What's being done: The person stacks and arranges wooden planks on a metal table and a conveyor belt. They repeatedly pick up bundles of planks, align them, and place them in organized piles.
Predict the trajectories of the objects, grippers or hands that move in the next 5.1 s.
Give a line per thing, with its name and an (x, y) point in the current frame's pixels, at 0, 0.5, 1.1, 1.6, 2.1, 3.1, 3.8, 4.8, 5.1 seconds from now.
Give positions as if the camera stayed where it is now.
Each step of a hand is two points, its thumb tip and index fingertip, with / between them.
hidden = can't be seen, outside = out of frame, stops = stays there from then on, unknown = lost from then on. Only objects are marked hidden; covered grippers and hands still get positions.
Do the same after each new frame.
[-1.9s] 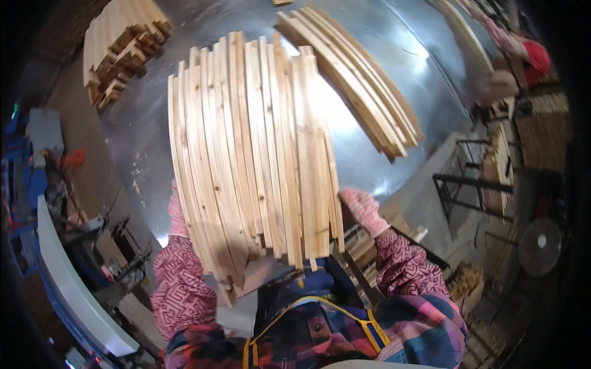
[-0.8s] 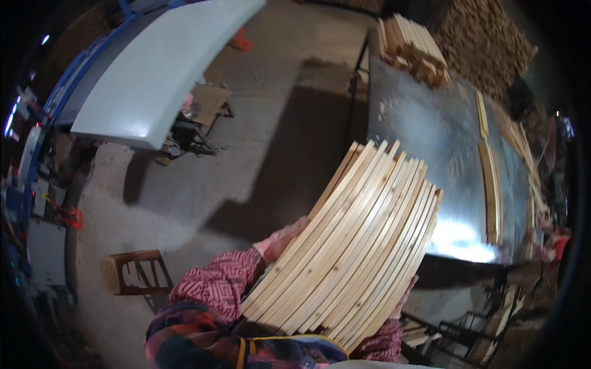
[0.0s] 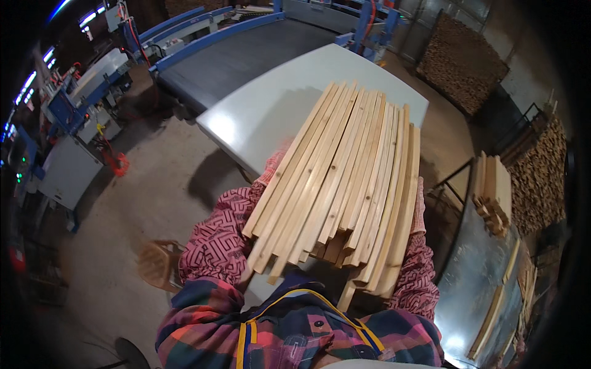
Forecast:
large bundle of wooden planks: (337, 184) (298, 141) (294, 133) (337, 163) (347, 164) (299, 142) (307, 145) (365, 63) (365, 63)
pair of wooden planks: hidden hidden hidden hidden hidden hidden (394, 200) (413, 222) (410, 218)
left hand: (294, 133)/(305, 132) (245, 87)/(251, 91) (252, 95)/(247, 93) (294, 126)/(294, 121) (304, 137)/(300, 139) (309, 137)/(305, 115) (327, 141)/(317, 120) (218, 82)/(207, 63) (339, 190)/(352, 156)
right hand: (424, 185)/(407, 181) (360, 127)/(348, 127) (377, 143)/(359, 142) (406, 172)/(410, 168) (402, 173)/(391, 169) (382, 164)/(398, 169) (405, 191)/(408, 200) (413, 221)/(423, 229) (408, 211)/(415, 223)

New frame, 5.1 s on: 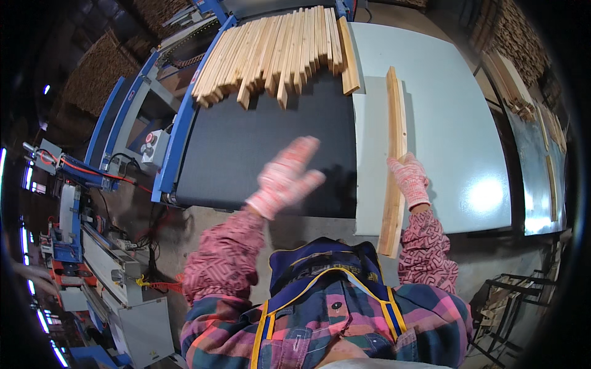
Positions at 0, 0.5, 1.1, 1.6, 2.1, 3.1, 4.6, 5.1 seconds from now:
pair of wooden planks: (396, 161) (393, 155) (400, 145) (397, 131) (402, 154) (406, 110) stops
single wooden plank: (348, 55) (348, 55) (339, 44) (349, 6) hidden hidden hidden hidden
left hand: (312, 179)/(308, 144) (393, 213)/(384, 179) (346, 77)/(330, 83) (384, 106)/(372, 73) (422, 209)/(397, 170) (499, 293)/(504, 284) (553, 208)/(548, 198) (550, 202)/(543, 195)
right hand: (390, 158)/(404, 162) (387, 162)/(401, 165) (411, 179)/(414, 184) (412, 168)/(410, 169) (406, 173)/(407, 166) (480, 276)/(481, 273) (547, 249)/(545, 249) (553, 208)/(549, 210)

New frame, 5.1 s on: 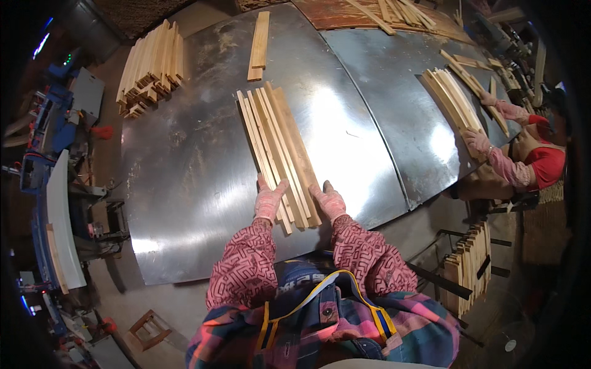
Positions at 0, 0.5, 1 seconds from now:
small bundle of wooden planks: (277, 155) (279, 148) (300, 165)
left hand: (287, 184)/(257, 177) (299, 169)/(263, 159) (314, 187)/(282, 173)
right hand: (317, 188)/(323, 187) (368, 206)/(363, 200) (404, 203)/(402, 201)

